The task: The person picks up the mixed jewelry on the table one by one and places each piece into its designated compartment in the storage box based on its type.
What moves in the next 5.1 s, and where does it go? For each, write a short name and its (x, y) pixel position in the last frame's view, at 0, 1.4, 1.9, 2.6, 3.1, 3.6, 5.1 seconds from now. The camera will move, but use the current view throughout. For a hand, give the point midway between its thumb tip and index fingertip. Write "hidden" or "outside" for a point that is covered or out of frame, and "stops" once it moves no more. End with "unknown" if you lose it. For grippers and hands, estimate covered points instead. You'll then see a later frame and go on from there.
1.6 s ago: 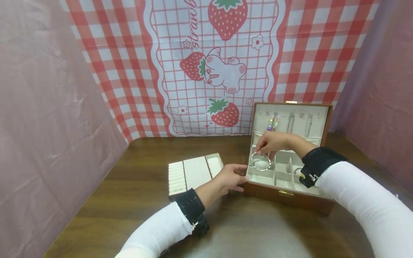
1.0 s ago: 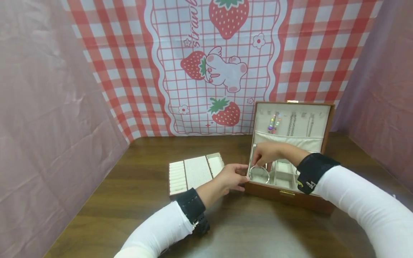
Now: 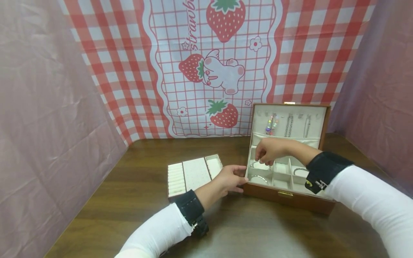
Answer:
pearl earring: hidden (226, 193) (226, 193) (226, 193) (226, 193) (224, 193) (208, 169)
left hand: (251, 173) (249, 174) (232, 174) (206, 160) (181, 150) (177, 162) (175, 171)
right hand: (263, 162) (249, 167) (242, 172) (232, 184) (229, 192) (227, 193) (210, 169)

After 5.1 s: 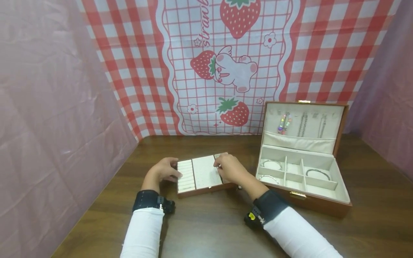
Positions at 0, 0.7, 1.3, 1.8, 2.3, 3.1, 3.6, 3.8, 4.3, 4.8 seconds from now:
pearl earring: (239, 187) (239, 187) (239, 187) (239, 187) hidden hidden hidden (231, 180) (220, 170) hidden
right hand: (220, 167) (218, 168) (219, 170) (223, 169) (242, 186) (244, 186) (239, 184) (235, 180) (223, 170) (221, 171)

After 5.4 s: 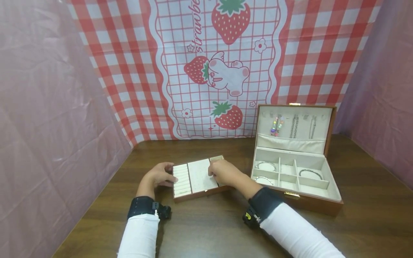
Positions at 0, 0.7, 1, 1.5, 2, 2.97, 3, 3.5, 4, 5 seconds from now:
cream-lined jewelry tray: (202, 178) (202, 178) (202, 178) (202, 178) (202, 177) (198, 171) (198, 169) (212, 154) (227, 151) (264, 151)
left hand: (180, 172) (180, 172) (180, 172) (181, 172) (178, 174) (175, 170) (175, 169) (184, 154) (197, 149) (229, 147)
right hand: (216, 175) (217, 172) (224, 167) (228, 172) (230, 173) (234, 174) (235, 173) (250, 153) (265, 149) (304, 149)

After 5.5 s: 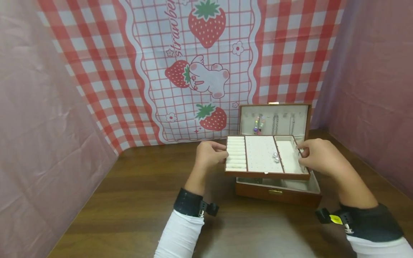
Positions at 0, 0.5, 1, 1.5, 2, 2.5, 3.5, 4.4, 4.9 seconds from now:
cream-lined jewelry tray: (264, 156) (274, 158) (280, 162) (275, 165) (273, 166) (274, 167) (272, 171) stops
brown leather jewelry box: (276, 179) (276, 179) (276, 179) (276, 179) (276, 179) (276, 179) (276, 179) (272, 169) (273, 169)
left hand: (229, 152) (240, 153) (246, 156) (244, 159) (245, 160) (244, 163) (243, 152) (246, 113) (240, 121)
right hand: (300, 153) (311, 158) (318, 161) (312, 166) (311, 168) (310, 169) (308, 149) (308, 105) (317, 118)

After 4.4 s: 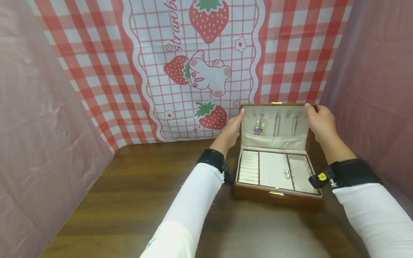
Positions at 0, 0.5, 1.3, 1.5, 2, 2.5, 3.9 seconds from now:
left hand: (247, 112) (241, 120) (242, 150) (242, 159) (242, 174) (260, 177) (276, 185)
right hand: (313, 106) (323, 119) (325, 157) (325, 166) (323, 186) (295, 186) (285, 187)

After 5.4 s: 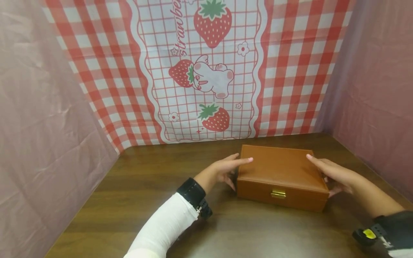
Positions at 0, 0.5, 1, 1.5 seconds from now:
brown leather jewelry box: (281, 176) (281, 175) (271, 172) hidden
left hand: (249, 156) (255, 165) (246, 162) unknown
right hand: (315, 160) (310, 165) (299, 162) unknown

